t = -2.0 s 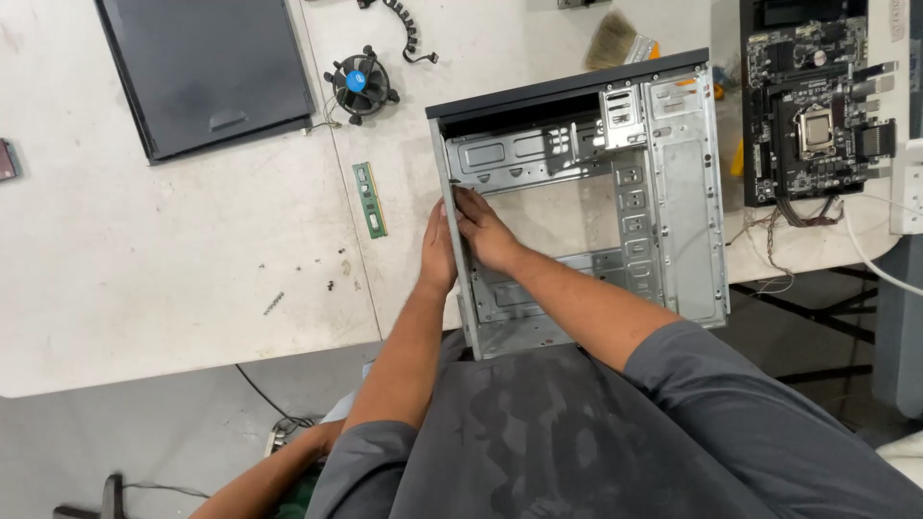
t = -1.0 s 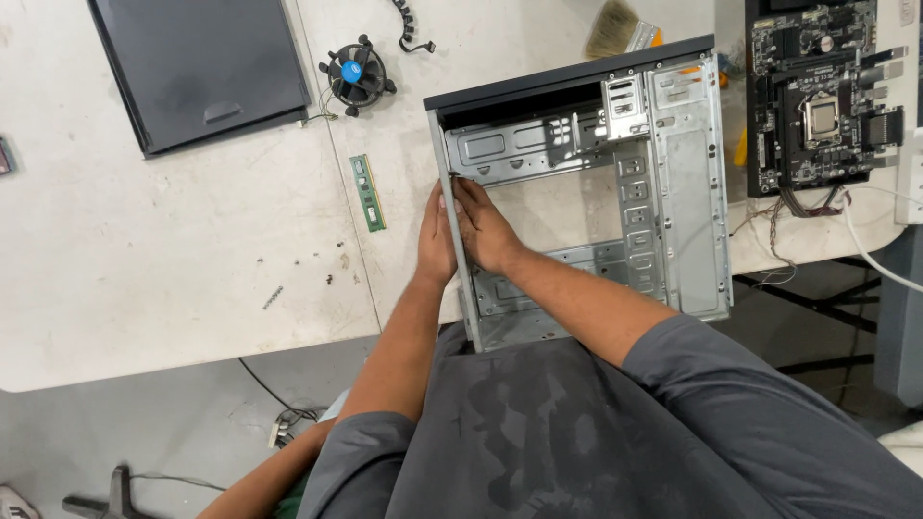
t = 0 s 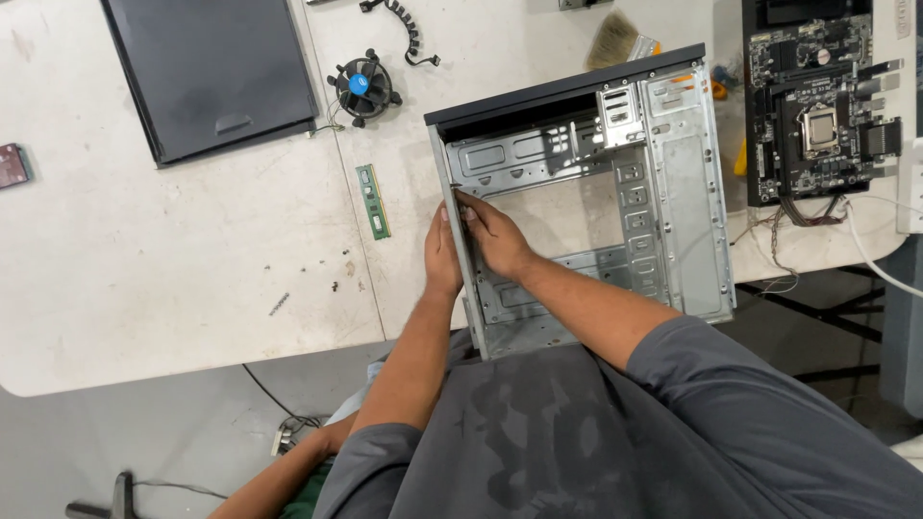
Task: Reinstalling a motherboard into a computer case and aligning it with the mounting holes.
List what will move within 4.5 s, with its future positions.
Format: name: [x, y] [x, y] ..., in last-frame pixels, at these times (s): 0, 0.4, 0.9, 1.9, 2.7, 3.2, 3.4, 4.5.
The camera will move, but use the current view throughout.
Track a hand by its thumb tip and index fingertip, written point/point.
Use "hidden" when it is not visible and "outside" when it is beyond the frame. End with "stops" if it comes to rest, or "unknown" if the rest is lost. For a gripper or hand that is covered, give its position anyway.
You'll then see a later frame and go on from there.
thin metal I/O shield plate: hidden hidden hidden [478, 258] [479, 239] [472, 218] [472, 215] hidden
left hand: [445, 205]/[453, 190] [448, 203]/[454, 190] [444, 210]/[455, 193] [453, 222]/[460, 216] [439, 211]/[450, 205] [451, 199]/[458, 198] [451, 203]/[458, 199] [447, 204]/[451, 192]
right hand: [468, 207]/[456, 191] [456, 208]/[450, 194] [465, 210]/[456, 193] [463, 228]/[464, 213] [474, 212]/[485, 211] [459, 211]/[465, 207] [456, 206]/[462, 194] [465, 211]/[458, 191]

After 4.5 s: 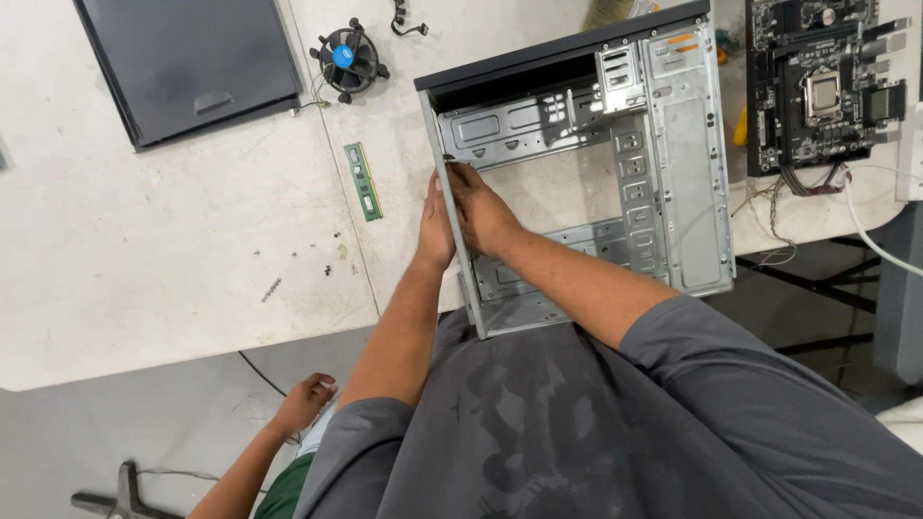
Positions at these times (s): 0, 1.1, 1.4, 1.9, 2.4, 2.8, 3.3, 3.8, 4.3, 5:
thin metal I/O shield plate: hidden [470, 232] [467, 233] [469, 232] [468, 237] [467, 235] [464, 227] [463, 229] [461, 228] [459, 214]
left hand: [437, 181]/[441, 169] [458, 238]/[461, 235] [460, 237]/[464, 235] [457, 242]/[462, 239] [449, 253]/[469, 259] [451, 249]/[466, 250] [448, 221]/[445, 203] [448, 212]/[444, 194] [437, 212]/[440, 198] [430, 179]/[432, 160]
right hand: [455, 188]/[448, 168] [486, 273]/[461, 242] [474, 287]/[455, 244] [470, 277]/[464, 249] [488, 283]/[464, 253] [482, 279]/[459, 255] [476, 246]/[455, 210] [474, 246]/[446, 215] [461, 237]/[438, 199] [471, 183]/[450, 164]

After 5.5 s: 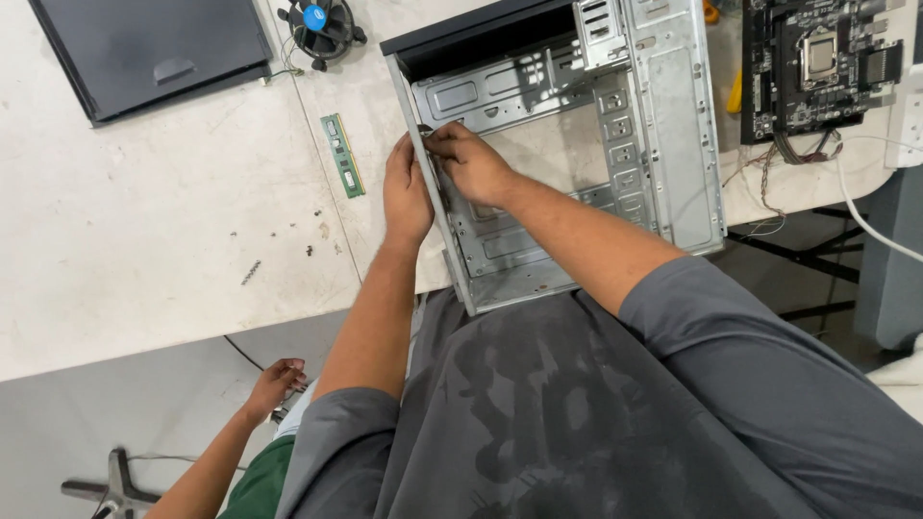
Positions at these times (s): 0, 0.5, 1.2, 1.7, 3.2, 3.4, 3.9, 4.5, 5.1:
thin metal I/O shield plate: [444, 192] [446, 194] [446, 201] [450, 204] [445, 203] [445, 201] [444, 196] [446, 204] [447, 212]
left hand: [414, 153]/[417, 129] [426, 169]/[428, 162] [429, 170]/[433, 173] [442, 208]/[450, 219] [428, 181]/[424, 167] [428, 181]/[429, 172] [423, 180]/[420, 161] [425, 181]/[426, 170] [419, 185]/[414, 173]
right hand: [442, 163]/[418, 150] [447, 180]/[433, 158] [442, 187]/[431, 172] [466, 228]/[453, 228] [442, 161]/[431, 164] [437, 170]/[426, 169] [432, 137]/[423, 146] [427, 155]/[426, 170] [474, 157]/[472, 155]

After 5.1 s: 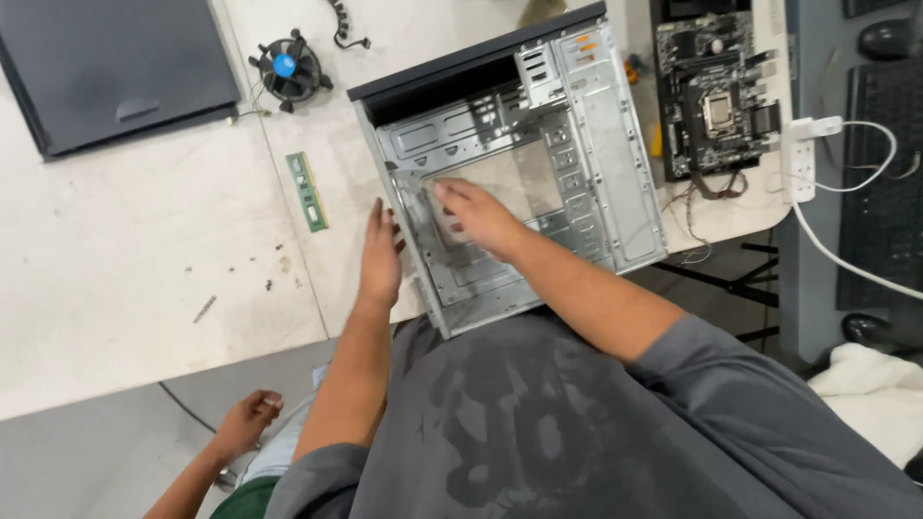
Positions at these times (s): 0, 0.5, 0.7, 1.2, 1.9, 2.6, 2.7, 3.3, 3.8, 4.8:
black motherboard: [710, 95] [710, 95] [710, 95] [710, 95] [710, 95] [710, 95] [722, 94] [720, 92] [735, 91] [766, 80]
left hand: [384, 213]/[380, 203] [419, 216]/[388, 179] [423, 232]/[389, 191] [454, 278]/[400, 261] [537, 290]/[541, 288] [557, 285]/[604, 308] [562, 285]/[606, 306] [496, 259]/[547, 271] [465, 244]/[518, 251] [463, 252]/[515, 251]
right hand: [437, 184]/[435, 185] [614, 199]/[647, 168] [607, 203]/[652, 167] [605, 168]/[635, 88] [575, 118]/[567, 44] [730, 156]/[697, 178] [719, 161]/[690, 182] [714, 163]/[699, 175] [745, 147]/[721, 165] [755, 150]/[745, 154]

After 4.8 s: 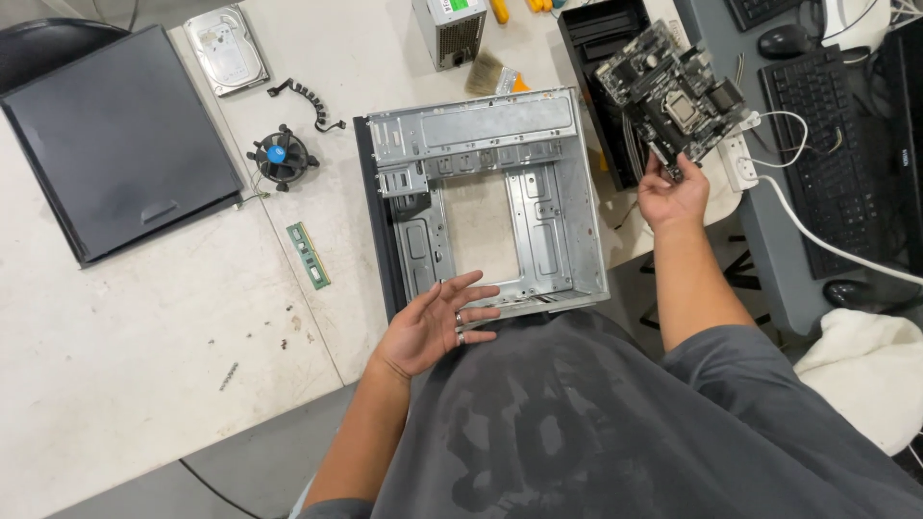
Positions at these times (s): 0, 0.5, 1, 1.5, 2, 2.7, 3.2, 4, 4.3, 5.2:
black motherboard: [672, 98] [610, 118] [520, 253] [485, 233] [501, 204] [467, 240] [461, 253] [483, 247] stops
left hand: [437, 281]/[483, 273] [403, 226]/[451, 215] [458, 245]/[448, 249] [447, 268]/[419, 231] [471, 275]/[455, 251] [456, 322]/[443, 319] [462, 334]/[440, 339] [461, 348]/[431, 318] [452, 333]/[451, 301] [457, 344]/[462, 307]
right hand: [679, 154]/[674, 159] [688, 153]/[657, 122] [567, 170]/[543, 173] [560, 191]/[543, 193] [527, 172]/[541, 174] [478, 216]/[505, 207] [471, 227]/[491, 215] [482, 224]/[493, 212] [483, 230]/[496, 219] [503, 234]/[497, 213]

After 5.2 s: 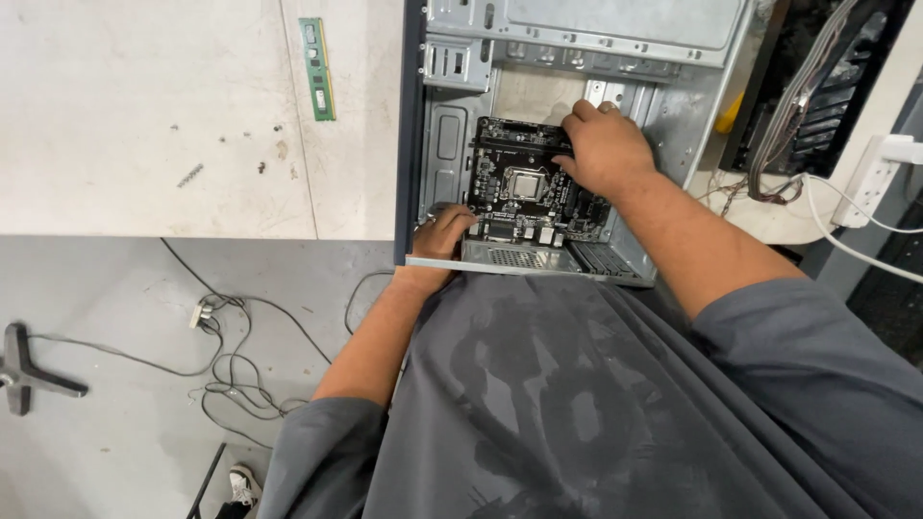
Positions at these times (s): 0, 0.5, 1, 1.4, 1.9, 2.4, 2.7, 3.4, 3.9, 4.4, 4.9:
left hand: [454, 254]/[477, 220] [457, 244]/[478, 216] [463, 240]/[479, 216] [470, 233]/[476, 217] [489, 224]/[469, 219] [493, 223]/[471, 227] [495, 240]/[487, 224] [487, 263]/[493, 228] [484, 250]/[484, 231] [464, 240]/[476, 238] [451, 239]/[467, 251]
right hand: [564, 161]/[570, 129] [557, 178]/[571, 127] [557, 233]/[565, 124] [550, 237]/[558, 127] [548, 237]/[556, 125] [540, 240]/[552, 123] [546, 239]/[554, 130] [546, 238]/[559, 131] [545, 243]/[555, 137] [535, 238]/[550, 140] [539, 217]/[551, 139]

